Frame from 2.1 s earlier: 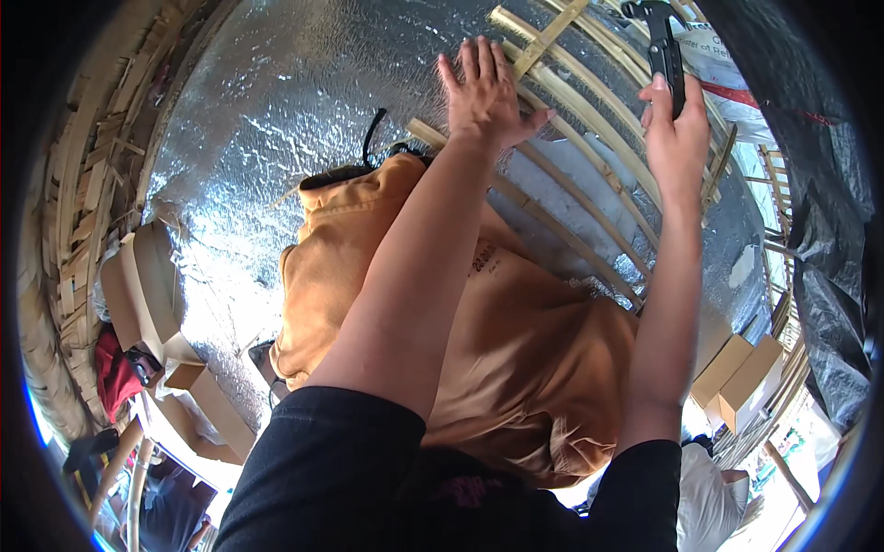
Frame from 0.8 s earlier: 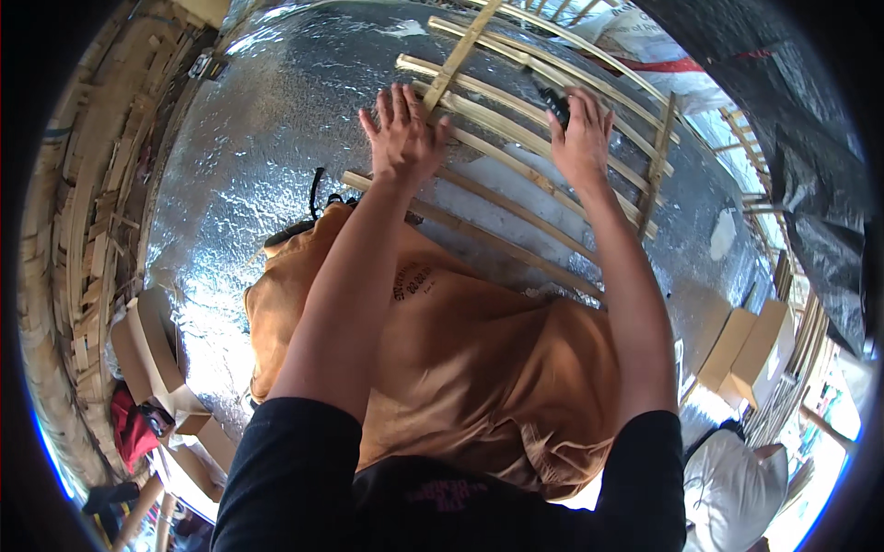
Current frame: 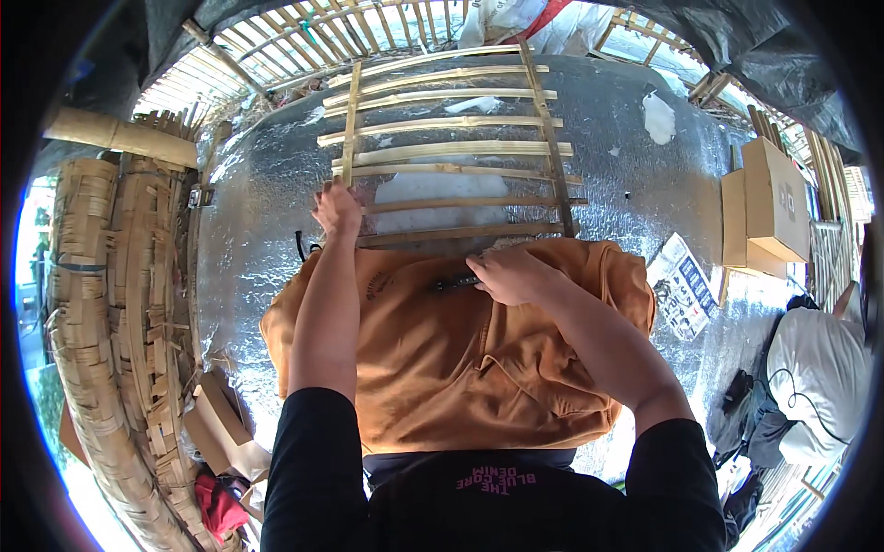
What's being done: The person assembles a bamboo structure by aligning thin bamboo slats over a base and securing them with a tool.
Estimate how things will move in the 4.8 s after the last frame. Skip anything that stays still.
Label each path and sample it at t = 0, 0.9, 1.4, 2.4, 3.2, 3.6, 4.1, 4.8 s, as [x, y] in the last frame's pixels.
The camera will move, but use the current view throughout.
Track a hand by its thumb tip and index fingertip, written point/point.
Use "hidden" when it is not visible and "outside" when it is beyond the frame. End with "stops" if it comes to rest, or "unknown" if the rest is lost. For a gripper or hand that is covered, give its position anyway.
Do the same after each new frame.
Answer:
black claw hammer: [460, 282] [466, 285] [464, 283] [463, 282] [467, 281] [466, 283] [465, 286] [476, 271]
left hand: [348, 191]/[341, 186] [361, 208]/[344, 197] [358, 208]/[340, 197] [375, 166]/[345, 148] [377, 173]/[349, 151] [362, 142]/[323, 137] [390, 143]/[333, 139] [397, 154]/[339, 137]
right hand: [479, 283]/[480, 267] [484, 285]/[486, 270] [485, 286]/[485, 266] [485, 285]/[482, 265] [487, 286]/[484, 266] [486, 287]/[481, 268] [489, 288]/[484, 271] [495, 272]/[494, 253]

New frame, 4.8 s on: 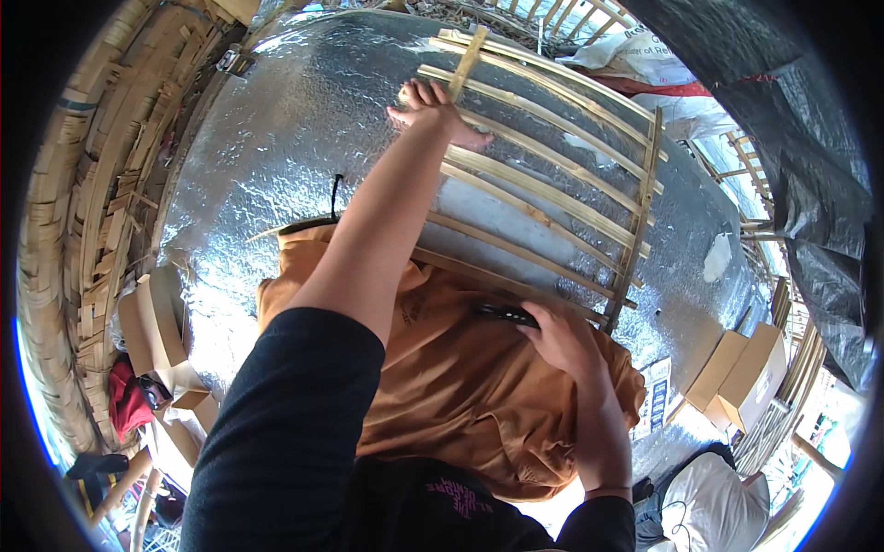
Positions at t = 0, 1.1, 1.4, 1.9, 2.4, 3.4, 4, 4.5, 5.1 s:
black claw hammer: [506, 315] [474, 75] [472, 68] [478, 78] [515, 49] [510, 51] [510, 58] [520, 83] [544, 184]
right hand: [524, 328]/[530, 307] [481, 91]/[498, 81] [485, 80]/[504, 73] [484, 84]/[504, 76] [503, 65]/[520, 66] [494, 72]/[511, 70] [485, 78]/[509, 73] [510, 102]/[530, 106] [543, 204]/[543, 219]

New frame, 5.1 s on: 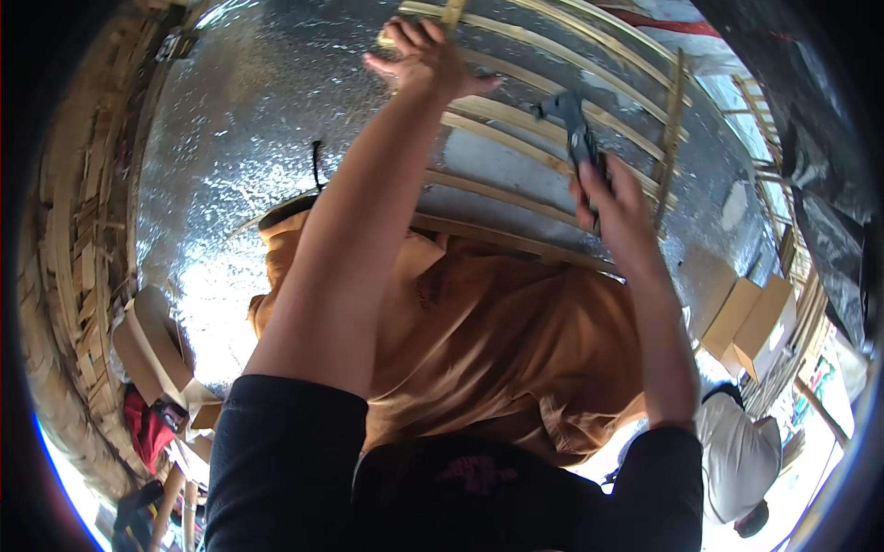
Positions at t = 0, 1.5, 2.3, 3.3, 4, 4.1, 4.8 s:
black claw hammer: [579, 135] [588, 202] [598, 201] [584, 209] stops
left hand: [496, 83]/[424, 17] [484, 192]/[454, 146] [494, 192]/[497, 173] [513, 200]/[508, 155] [480, 169]/[506, 122] [478, 166]/[502, 123] [475, 171]/[493, 136]
right hand: [581, 160]/[578, 174] [571, 208]/[570, 220] [614, 189]/[590, 202] [585, 200]/[578, 210] [577, 204]/[574, 211] [574, 206]/[572, 213] [582, 202]/[580, 210]

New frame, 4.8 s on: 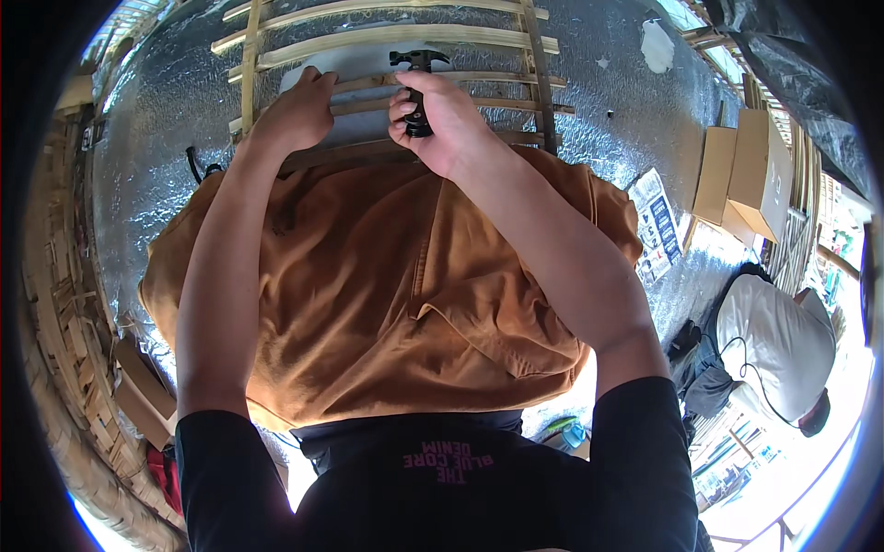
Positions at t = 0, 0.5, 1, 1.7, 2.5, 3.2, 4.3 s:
black claw hammer: [417, 83] [412, 98] [526, 78] [586, 47] [583, 51] [581, 55] [607, 95]
left hand: [321, 112]/[330, 77] [339, 101]/[334, 75] [335, 100]/[333, 85] [336, 109]/[334, 81] [343, 96]/[344, 68] [356, 92]/[358, 53] [391, 129]/[374, 69]
right hand: [399, 73]/[408, 84] [394, 78]/[402, 87] [509, 40]/[473, 49] [606, 32]/[573, 35] [598, 32]/[563, 35] [596, 33]/[559, 37] [599, 116]/[607, 108]

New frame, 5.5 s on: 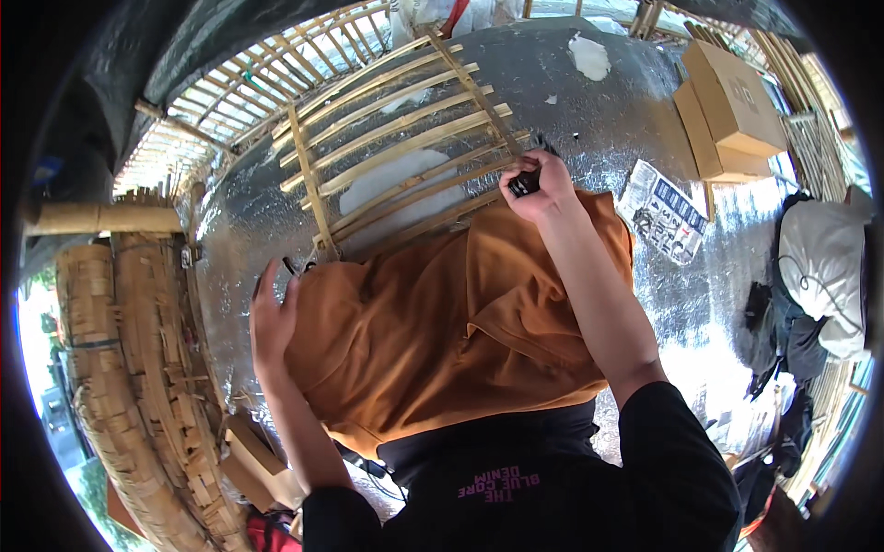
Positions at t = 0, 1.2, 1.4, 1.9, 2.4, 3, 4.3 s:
black claw hammer: [530, 171] [506, 148] [512, 148] [509, 148] [517, 144] [518, 149] [511, 153]
left hand: [292, 280]/[276, 260] [244, 391]/[248, 391] [255, 391]/[264, 393] [262, 316]/[251, 284] [419, 276]/[433, 247] [424, 261]/[436, 245] [431, 250]/[420, 240]
right hand: [516, 145]/[524, 154] [489, 133]/[499, 143] [493, 137]/[503, 145] [492, 135]/[501, 144] [500, 134]/[506, 142] [509, 135]/[513, 139] [508, 133]/[507, 141]

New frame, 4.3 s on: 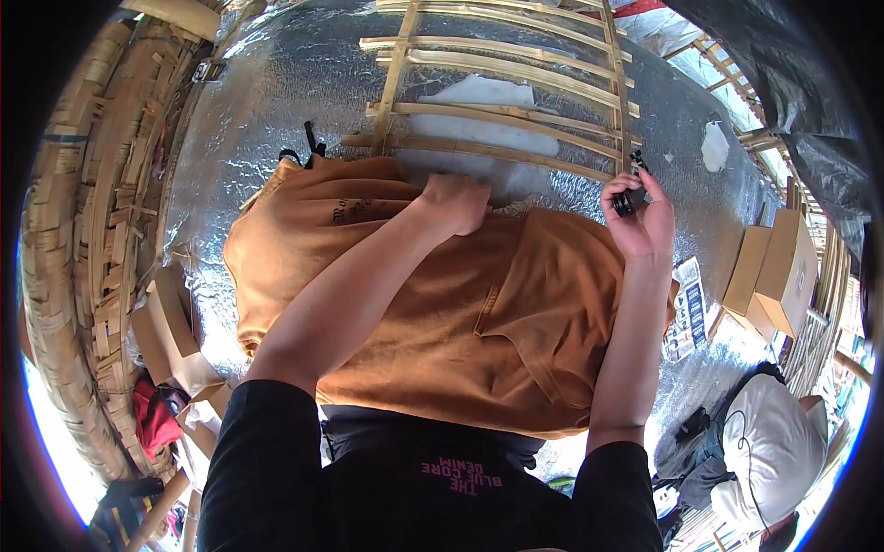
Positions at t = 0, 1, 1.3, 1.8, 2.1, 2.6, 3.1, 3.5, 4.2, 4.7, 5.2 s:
black claw hammer: [630, 188] [629, 190] [631, 190] [631, 189] [630, 188] [630, 187] [628, 185] [628, 186] [611, 179] stops
left hand: [485, 211]/[477, 193] [458, 160]/[440, 132] [470, 191]/[461, 146] [476, 194]/[472, 146] [484, 194]/[480, 140] [479, 196]/[476, 146] [480, 197]/[476, 149] [480, 195]/[476, 150] [527, 132]/[515, 113] [517, 143]/[512, 118] [514, 152]/[512, 112]
right hand: [641, 170]/[635, 176] [642, 171]/[637, 179] [641, 170]/[638, 178] [640, 171]/[636, 176] [639, 171]/[634, 174] [640, 172]/[633, 174] [639, 170]/[629, 170] [638, 170]/[626, 169] [625, 158]/[621, 164] stops

